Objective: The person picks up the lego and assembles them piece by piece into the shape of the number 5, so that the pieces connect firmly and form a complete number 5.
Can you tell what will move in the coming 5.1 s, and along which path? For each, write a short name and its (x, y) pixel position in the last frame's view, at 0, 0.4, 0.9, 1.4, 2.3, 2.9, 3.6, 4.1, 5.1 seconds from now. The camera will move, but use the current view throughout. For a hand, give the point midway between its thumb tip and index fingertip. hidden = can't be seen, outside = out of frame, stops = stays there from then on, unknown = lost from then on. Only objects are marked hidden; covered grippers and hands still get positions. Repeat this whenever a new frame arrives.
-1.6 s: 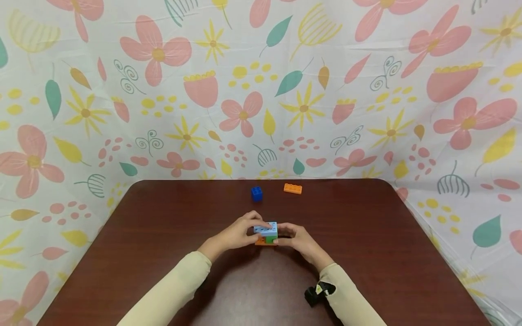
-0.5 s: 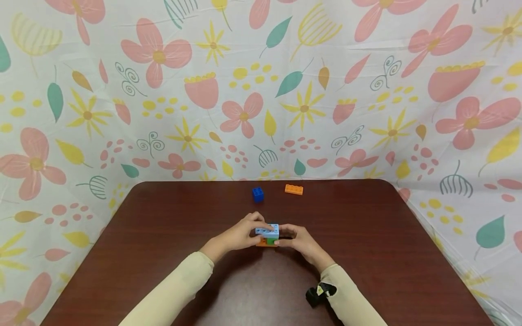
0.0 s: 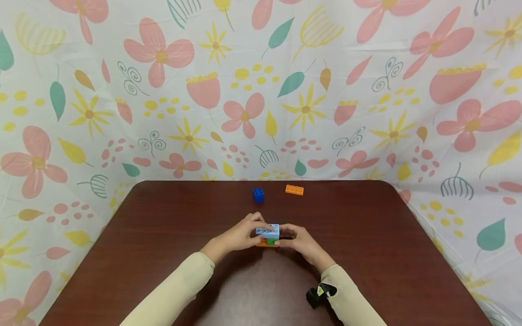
left hand: (277, 235) (277, 234) (278, 235) (278, 233) (274, 216) (267, 204) (265, 194) stops

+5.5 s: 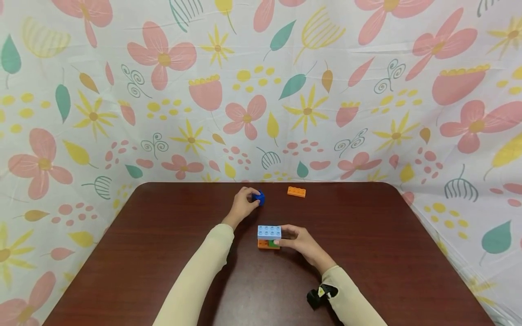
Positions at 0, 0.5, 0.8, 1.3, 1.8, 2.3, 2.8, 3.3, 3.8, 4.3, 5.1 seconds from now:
dark blue square lego brick: (259, 198) (257, 199) (256, 199) (256, 201) (257, 205) (259, 210) (259, 216) (260, 221) (260, 223) stops
left hand: (268, 199) (267, 199) (265, 199) (265, 201) (264, 204) (266, 210) (267, 217) (267, 222) (267, 225) stops

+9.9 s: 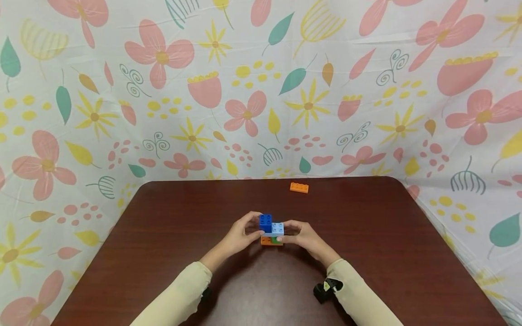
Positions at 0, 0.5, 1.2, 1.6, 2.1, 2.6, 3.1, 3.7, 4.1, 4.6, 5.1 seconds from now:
right hand: (286, 233) (287, 235) (295, 227) (299, 214) (304, 197) (311, 188) (310, 185) (309, 185) (310, 188) (312, 191) (313, 193)

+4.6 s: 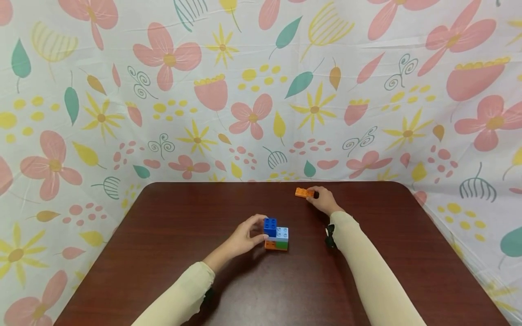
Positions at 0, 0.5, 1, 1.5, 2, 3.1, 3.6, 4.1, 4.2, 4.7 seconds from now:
flat orange lego plate: (304, 193) (306, 197) (306, 196) (307, 195) (310, 192) (307, 192) (305, 191) (296, 194) (293, 195) (285, 203)
right hand: (316, 194) (317, 197) (316, 196) (317, 195) (318, 192) (314, 193) (312, 193) (304, 197) (301, 198) (292, 206)

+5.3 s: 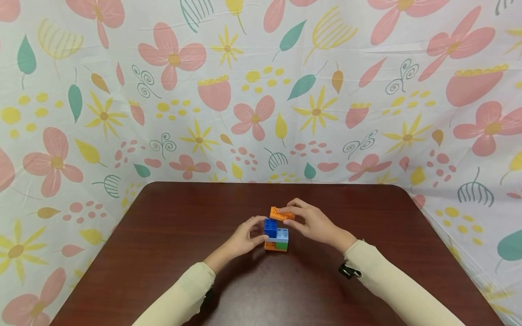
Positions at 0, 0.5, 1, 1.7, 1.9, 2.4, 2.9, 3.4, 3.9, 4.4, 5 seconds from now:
right hand: (289, 219) (288, 225) (287, 228) (285, 229) (284, 229) (284, 230) (284, 229) (285, 226) (302, 211) (302, 221) (294, 234)

